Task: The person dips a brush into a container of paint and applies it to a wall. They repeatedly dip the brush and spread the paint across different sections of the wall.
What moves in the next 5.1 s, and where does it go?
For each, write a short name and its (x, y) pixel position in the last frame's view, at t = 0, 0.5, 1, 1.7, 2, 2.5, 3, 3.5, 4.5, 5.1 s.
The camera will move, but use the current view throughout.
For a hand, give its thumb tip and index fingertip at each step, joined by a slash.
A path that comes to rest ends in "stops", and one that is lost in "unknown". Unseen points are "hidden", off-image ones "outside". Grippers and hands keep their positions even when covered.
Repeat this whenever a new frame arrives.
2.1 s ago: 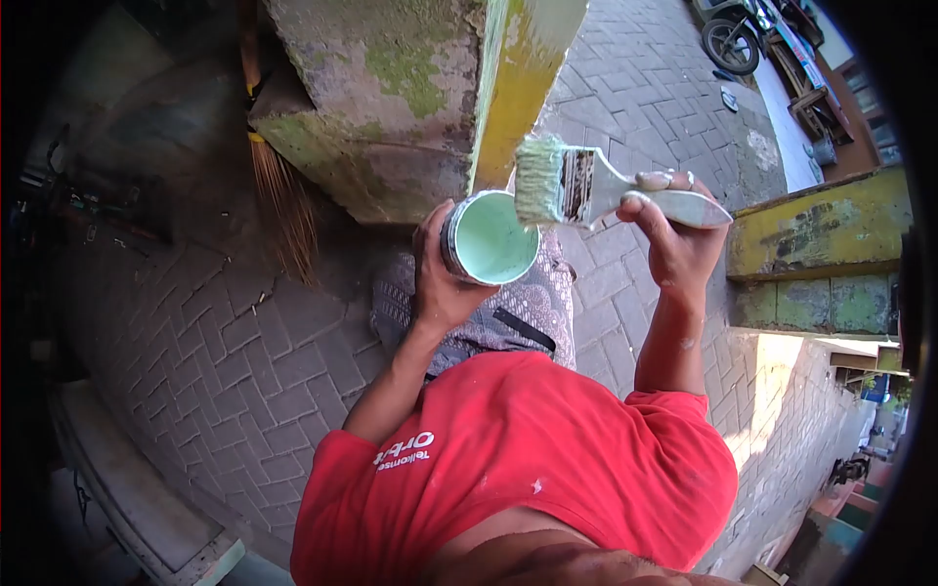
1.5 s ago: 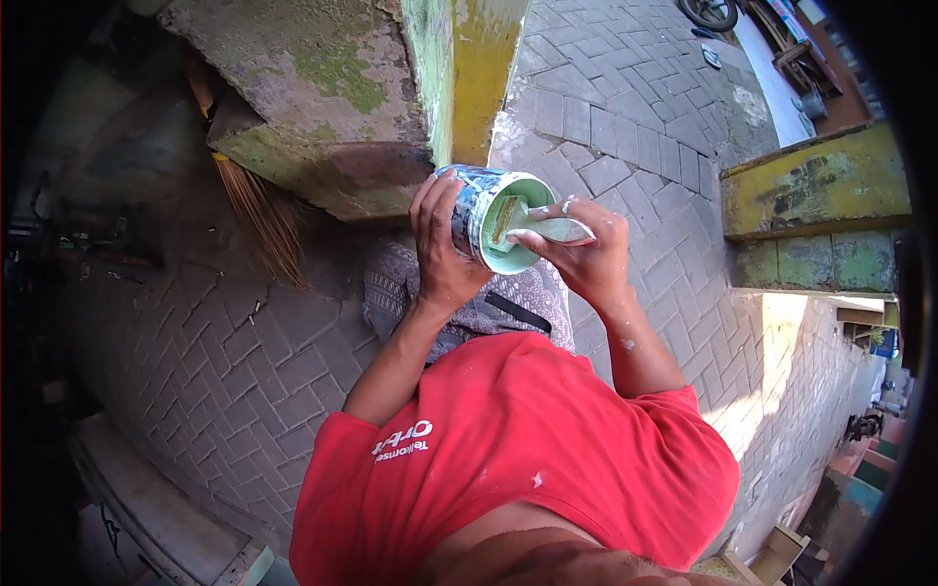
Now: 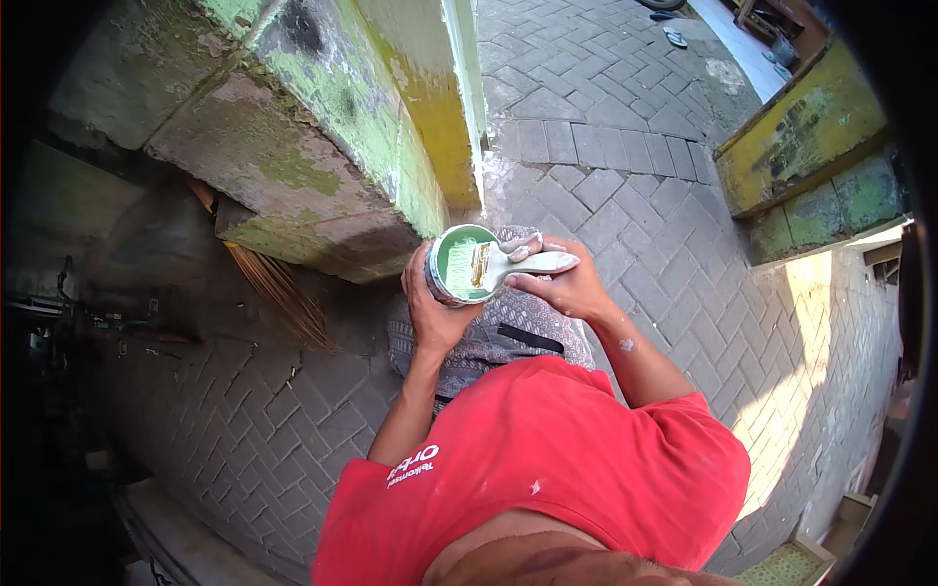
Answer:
paint container: (465, 265) (473, 247) (456, 237) (473, 228) (461, 265) (454, 277) (440, 290) (445, 281) (417, 287) (403, 288)
paintbrush: (506, 264) (522, 223) (507, 212) (520, 117) (458, 91) (430, 70) (434, 112) (434, 103) (434, 83) (454, 115)
left hand: (483, 297)/(430, 245) (490, 280)/(434, 225) (481, 269)/(415, 217) (481, 261)/(424, 209) (476, 298)/(418, 244) (470, 308)/(413, 260) (460, 319)/(398, 274) (465, 313)/(408, 267) (444, 328)/(385, 275) (433, 329)/(386, 283)
right hand: (512, 279)/(516, 259) (549, 216)/(543, 218) (531, 217)/(532, 198) (562, 116)/(544, 121) (454, 93)/(442, 82) (440, 76)/(437, 63) (440, 130)/(435, 118) outside (441, 116)/(429, 102) (464, 128)/(454, 120)

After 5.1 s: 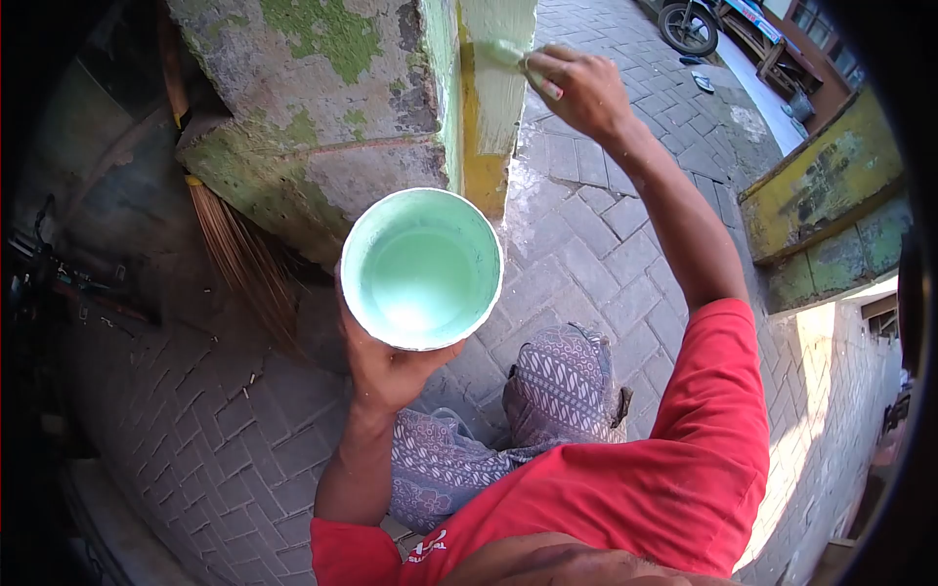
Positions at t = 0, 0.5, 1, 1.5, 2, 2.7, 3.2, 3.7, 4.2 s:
paint container: (422, 270) (397, 267) (397, 264) (393, 266) (396, 271) (402, 266) (402, 272) (390, 282) (389, 285)
paintbrush: (523, 64) (510, 156) (518, 72) (497, 167) (541, 24) (527, 49) (491, 116) (510, 112) (496, 179)
left hand: (460, 340)/(396, 258) (449, 326)/(407, 267) (449, 322)/(412, 266) (438, 325)/(405, 273) (439, 327)/(398, 269) (442, 323)/(403, 264) (445, 327)/(415, 278) (444, 342)/(408, 290) (453, 345)/(418, 285)
right hand: (533, 82)/(521, 71) (519, 191)/(508, 173) (529, 90)/(516, 77) (501, 185)/(493, 175) (517, 23)/(518, 13) (505, 50)/(523, 47) (493, 134)/(498, 126) (505, 127)/(509, 119) (503, 195)/(500, 186)

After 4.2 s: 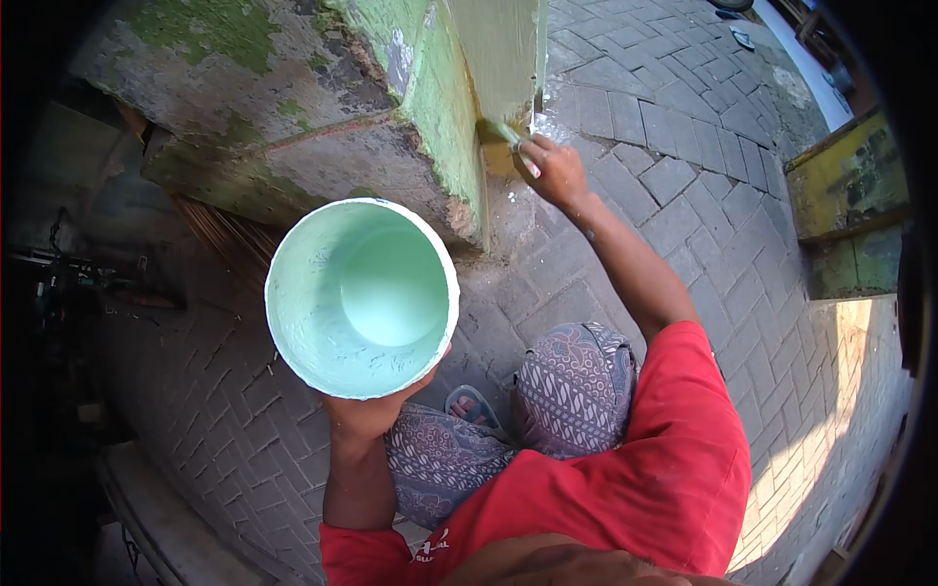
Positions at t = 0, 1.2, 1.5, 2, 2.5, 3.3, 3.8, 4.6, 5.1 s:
paintbrush: (511, 142) (510, 167) (525, 81) (512, 169) (538, 115) (513, 171) stops
left hand: (441, 363)/(394, 298) (437, 369)/(388, 312) (419, 364)/(386, 301) (440, 378)/(388, 308) (433, 373)/(391, 310) (420, 361)/(372, 304) (429, 370)/(377, 303) (436, 348)/(401, 298) (423, 355)/(382, 301)
right hand: (520, 160)/(517, 150) (523, 186)/(513, 178) (538, 112)/(518, 97) (517, 198)/(508, 185) (544, 151)/(531, 136) (522, 191)/(518, 186) (524, 189)/(519, 180) (517, 188)/(512, 180) (519, 179)/(513, 172)

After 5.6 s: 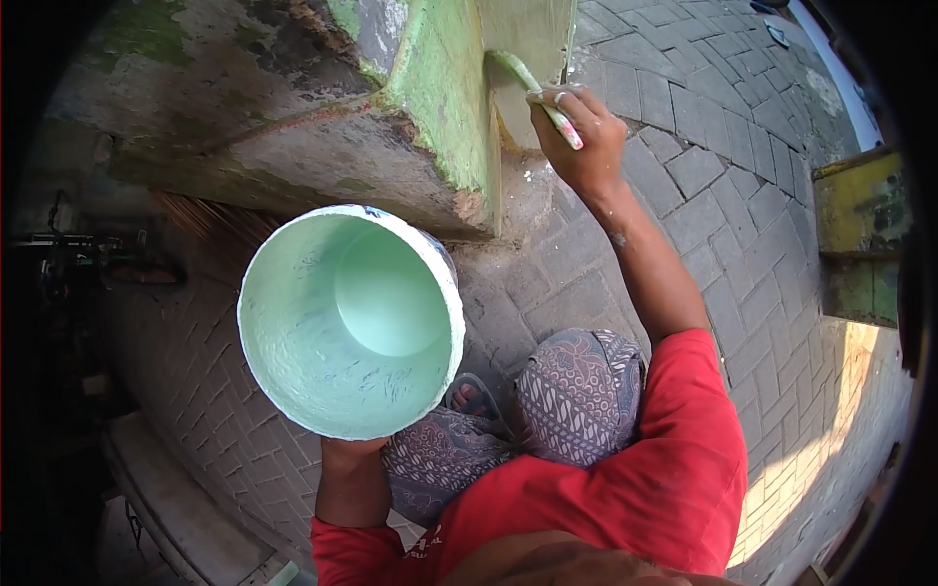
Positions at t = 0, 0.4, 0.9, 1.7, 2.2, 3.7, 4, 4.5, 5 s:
paint container: (350, 322) (353, 322) (356, 311) (349, 315) (354, 312) (354, 305) (370, 292) (394, 293) (420, 270)
paintbrush: (536, 94) (525, 143) (525, 160) (523, 166) (543, 146) (552, 158) (599, 139) (592, 102) (573, 117)
left hand: (413, 369)/(362, 312) (428, 358)/(383, 312) (437, 355)/(385, 304) (430, 376)/(365, 297) (426, 394)/(361, 300) (447, 367)/(405, 296) (449, 353)/(399, 286) (462, 355)/(398, 282) (482, 343)/(406, 252)
right hand: (534, 108)/(538, 101) (525, 157)/(531, 154) (523, 175)/(531, 170) (529, 182)/(525, 173) (556, 171)/(548, 159) (556, 178)/(553, 170) (595, 148)/(603, 145) (587, 107)/(590, 108) (571, 113)/(577, 115)

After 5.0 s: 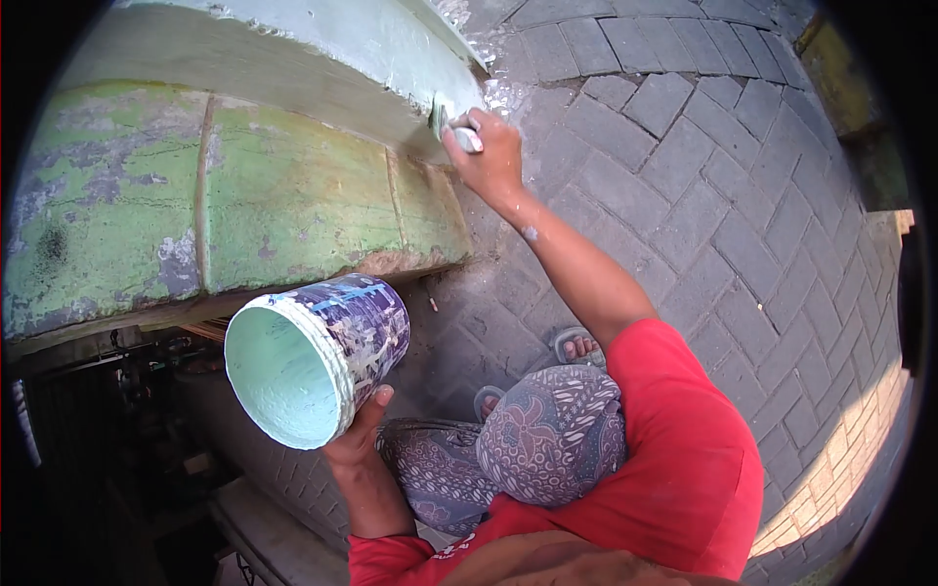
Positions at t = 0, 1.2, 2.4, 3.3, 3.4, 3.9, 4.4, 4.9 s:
paint container: (317, 357) (346, 341) (343, 360) (343, 356) stops
paintbrush: (456, 129) (475, 136) (450, 149) (472, 131) (470, 116) (470, 150) (488, 123) (515, 133)
left hand: (389, 397)/(305, 347) (421, 377)/(351, 326) (417, 394)/(353, 348) (416, 394)/(344, 346) (413, 392)/(343, 347) (414, 394)/(337, 348) (421, 393)/(353, 345) (419, 393)/(345, 344)
right hand: (449, 127)/(461, 123) (469, 134)/(479, 129) (453, 157)/(462, 153) (468, 130)/(475, 122) (465, 124)/(472, 115) (470, 150)/(478, 144) (481, 113)/(488, 109) (504, 131)/(510, 131)

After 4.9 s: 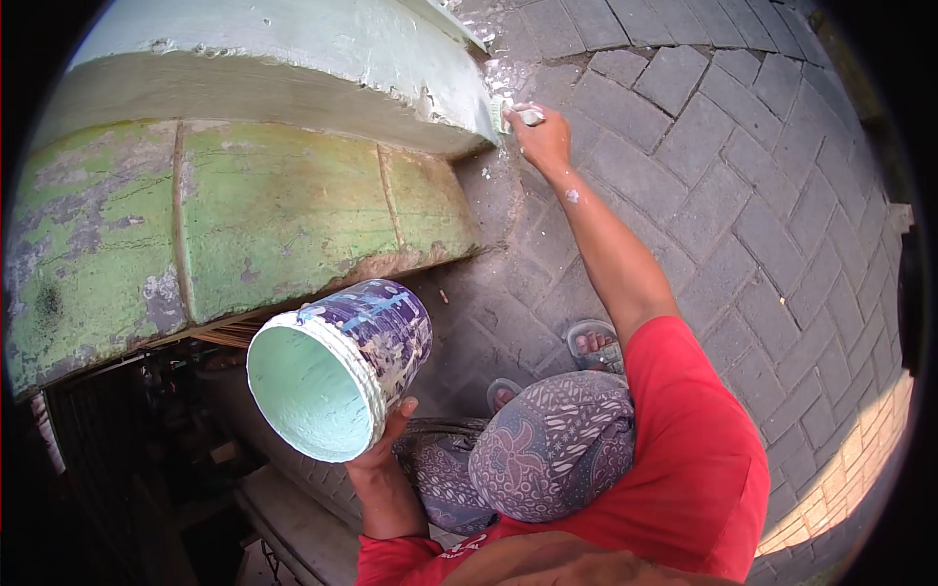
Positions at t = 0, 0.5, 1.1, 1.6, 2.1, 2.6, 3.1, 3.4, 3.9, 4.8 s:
paint container: (339, 368) (338, 349) (246, 472) hidden hidden hidden hidden hidden hidden hidden
paintbrush: (516, 116) (449, 57) hidden outside hidden hidden hidden hidden hidden hidden
left hand: (415, 405)/(337, 360) (412, 389)/(349, 336) (290, 528)/(192, 355) unknown
right hand: (504, 115)/(511, 114) (463, 48)/(464, 50) unknown

